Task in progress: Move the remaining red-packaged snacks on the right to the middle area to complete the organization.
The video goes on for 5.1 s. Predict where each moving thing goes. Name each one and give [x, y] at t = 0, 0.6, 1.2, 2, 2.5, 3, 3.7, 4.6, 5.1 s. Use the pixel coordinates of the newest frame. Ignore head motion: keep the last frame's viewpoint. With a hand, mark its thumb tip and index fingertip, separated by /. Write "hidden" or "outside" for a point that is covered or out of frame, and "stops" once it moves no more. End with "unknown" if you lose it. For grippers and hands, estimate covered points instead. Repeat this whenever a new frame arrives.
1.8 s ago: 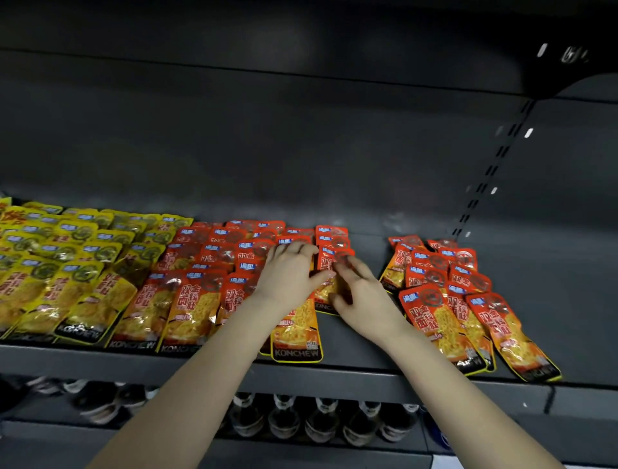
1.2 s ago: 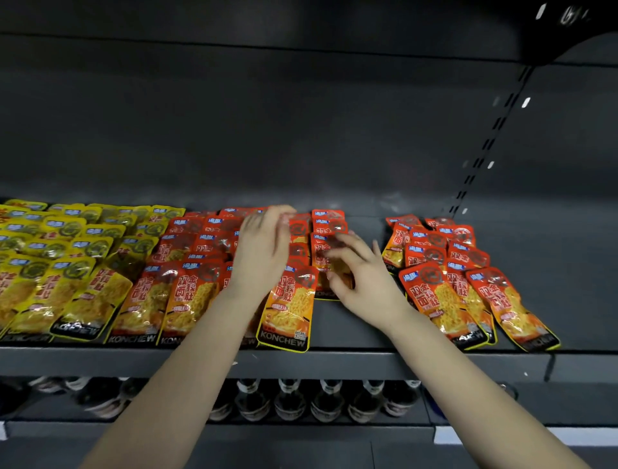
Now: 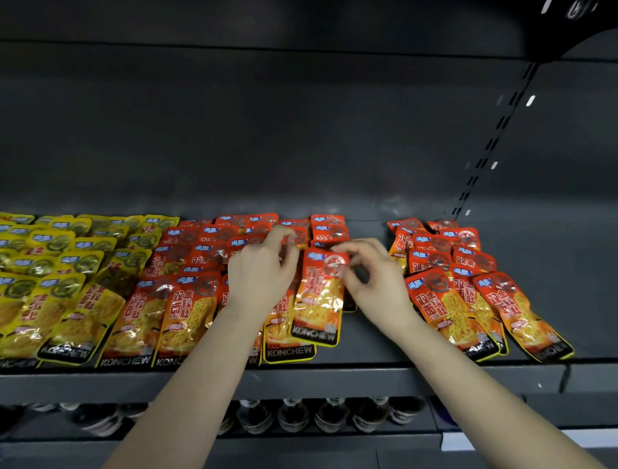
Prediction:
red KONCHEW snack packet: [320, 296] [336, 297] [339, 297] [336, 274] stops
red KONCHEW snack packet: [451, 314] [451, 314] [451, 314] [451, 314] [453, 316] [453, 314] [362, 311] [350, 323] [338, 319]
left hand: [291, 237]/[292, 235] [285, 238]/[289, 234] [310, 255]/[318, 247] [333, 250]/[338, 244] [459, 332]/[430, 258] [459, 330]/[445, 243] [364, 321]/[357, 233] [378, 318]/[389, 258] [509, 308]/[521, 247]
right hand: [341, 268]/[331, 250] [349, 269]/[339, 256] [351, 261]/[351, 251] [369, 248]/[365, 244] [457, 314]/[444, 261] [452, 317]/[434, 258] [366, 310]/[365, 248] [374, 319]/[390, 274] [501, 305]/[518, 260]

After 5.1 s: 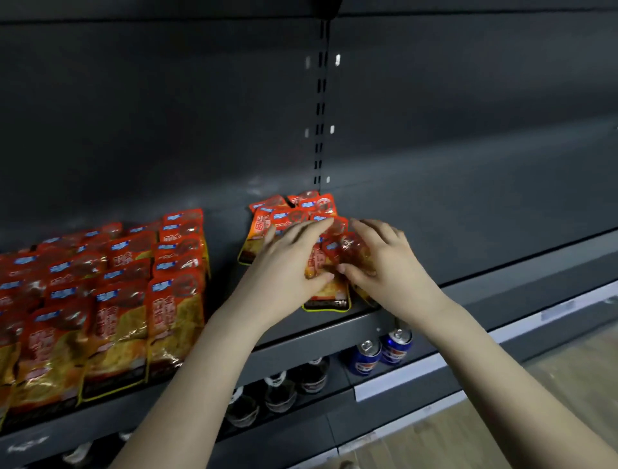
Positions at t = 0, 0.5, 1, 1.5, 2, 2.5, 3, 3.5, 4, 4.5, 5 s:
red KONCHEW snack packet: [355, 261] [359, 269] [336, 250] [239, 235] [221, 220] [225, 224] [224, 232] [220, 211] stops
red KONCHEW snack packet: [276, 261] [276, 261] [276, 261] [276, 261] [276, 261] [276, 261] [276, 261] [285, 259] [291, 267] [289, 273] [251, 261]
left hand: [336, 268]/[336, 208] [367, 279]/[340, 208] [331, 255]/[313, 181] [225, 240]/[214, 172] [210, 231]/[208, 171] [212, 222]/[209, 196] [217, 218]/[218, 205] [297, 231]/[297, 199] [296, 273]/[288, 221] [286, 278]/[268, 223] [222, 257]/[228, 229]
right hand: [337, 266]/[349, 219] [359, 278]/[354, 227] [329, 259]/[327, 200] [237, 242]/[236, 184] [220, 222]/[228, 178] [223, 225]/[234, 199] [224, 226]/[228, 204] [314, 222]/[309, 201] [310, 271]/[298, 220] [297, 283]/[283, 225] [252, 276]/[246, 216]

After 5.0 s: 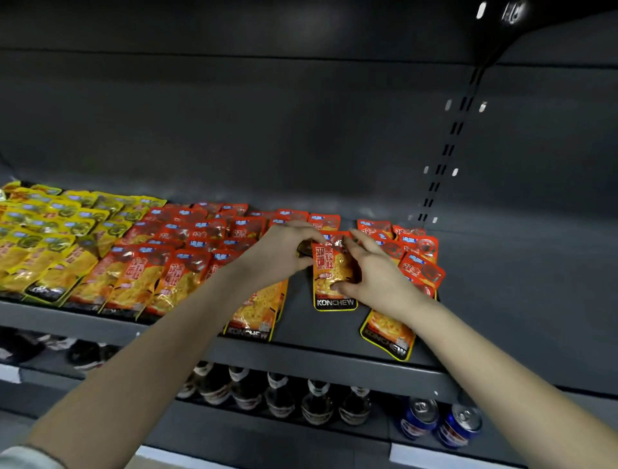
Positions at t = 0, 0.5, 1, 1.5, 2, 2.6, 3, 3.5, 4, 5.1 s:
red KONCHEW snack packet: [334, 272] [307, 246] [300, 245] [316, 234] stops
red KONCHEW snack packet: [394, 324] [394, 324] [394, 324] [394, 324] [399, 315] [381, 307] [322, 278] [305, 273] [305, 275] [312, 248]
red KONCHEW snack packet: [422, 271] [422, 271] [422, 271] [422, 271] [422, 271] [422, 271] [422, 271] [422, 271] [422, 271] [406, 290]
left hand: [312, 259]/[324, 237] [302, 240]/[316, 218] [308, 245]/[319, 231] [344, 251]/[353, 227] [394, 315]/[413, 265] [376, 309]/[399, 249] [326, 282]/[339, 226] [306, 281]/[318, 236] [329, 266]/[344, 237] [402, 314]/[425, 255]
right hand: [330, 285]/[344, 231] [310, 261]/[334, 216] [312, 258]/[329, 229] [358, 260]/[367, 236] [408, 318]/[429, 271] [386, 310]/[404, 262] [333, 280]/[346, 236] [319, 272]/[325, 250] [342, 277]/[344, 254] [405, 312]/[437, 261]

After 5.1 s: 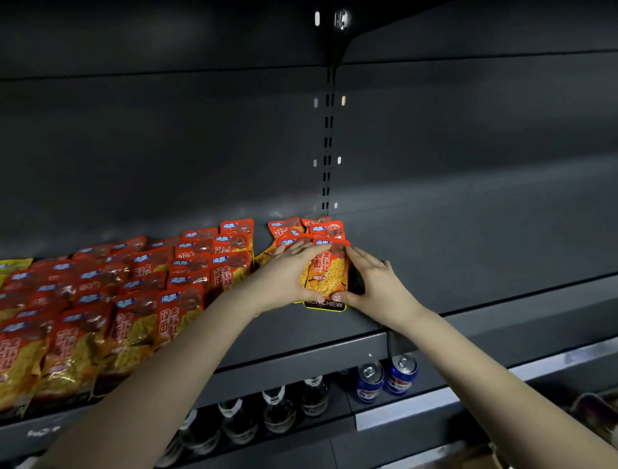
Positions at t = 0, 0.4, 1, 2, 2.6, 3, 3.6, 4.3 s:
red KONCHEW snack packet: [326, 274] [310, 283] [226, 315] [215, 315] [228, 316] stops
red KONCHEW snack packet: [298, 248] [298, 248] [298, 248] [298, 248] [307, 267] [306, 269] [311, 274] [295, 289]
left hand: [327, 297]/[333, 239] [305, 292]/[307, 236] [235, 307]/[222, 245] [251, 289]/[246, 242] [298, 289]/[301, 232] [300, 292]/[300, 235] [315, 305]/[312, 237] [292, 282]/[288, 231]
right hand: [330, 294]/[345, 241] [306, 300]/[318, 239] [237, 325]/[243, 256] [253, 292]/[261, 252] [303, 288]/[318, 237] [301, 290]/[315, 238] [316, 297]/[317, 245] [305, 292]/[303, 248]

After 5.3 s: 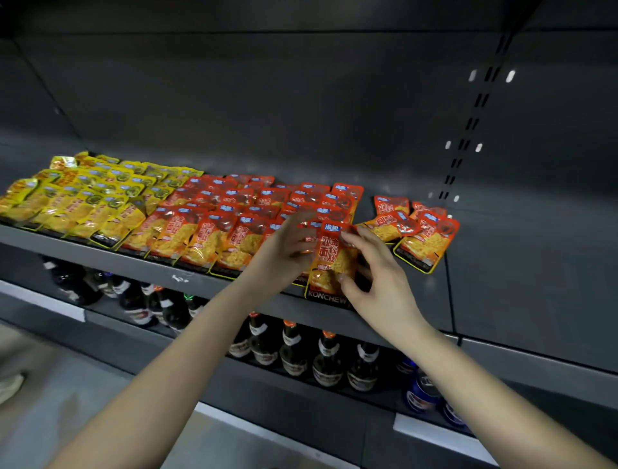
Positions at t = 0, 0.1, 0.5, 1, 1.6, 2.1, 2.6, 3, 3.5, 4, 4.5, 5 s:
red KONCHEW snack packet: [331, 264] [323, 261] [310, 257] [303, 263] [308, 262] stops
left hand: [311, 255]/[319, 216] [305, 253]/[311, 214] [298, 251]/[309, 209] [299, 253]/[313, 236] [299, 250]/[308, 224] [298, 247]/[304, 220] [299, 248]/[305, 219] [298, 248]/[305, 219] [301, 255]/[306, 215] [370, 207]/[388, 174] [386, 223]/[418, 191] unknown
right hand: [337, 274]/[340, 232] [330, 272]/[335, 230] [324, 265]/[333, 224] [313, 262]/[330, 236] [320, 254]/[346, 236] [321, 253]/[345, 240] [319, 252]/[347, 241] [318, 250]/[348, 240] [326, 246]/[353, 231] [390, 210]/[418, 189] [431, 223]/[453, 191] [395, 239]/[399, 209]

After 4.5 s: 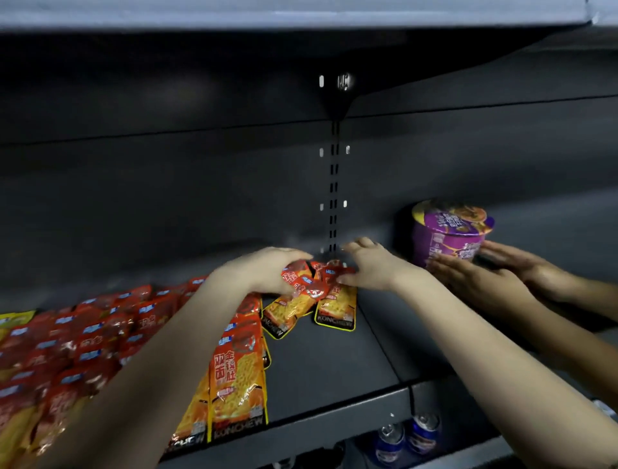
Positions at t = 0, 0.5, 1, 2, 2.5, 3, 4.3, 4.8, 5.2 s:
red KONCHEW snack packet: [291, 306] [293, 305] [308, 320] [289, 306] [277, 308] [280, 309] [286, 295] stops
red KONCHEW snack packet: [337, 302] [337, 302] [337, 302] [337, 302] [337, 302] [337, 302] [351, 297] [305, 334] [287, 336]
right hand: [335, 279]/[340, 243] [310, 305]/[301, 272] [304, 284]/[302, 276] [282, 307]/[300, 278] [268, 323]/[286, 275] [274, 310]/[299, 288] [357, 325]/[361, 277] [313, 367]/[310, 306] [288, 376]/[297, 305]

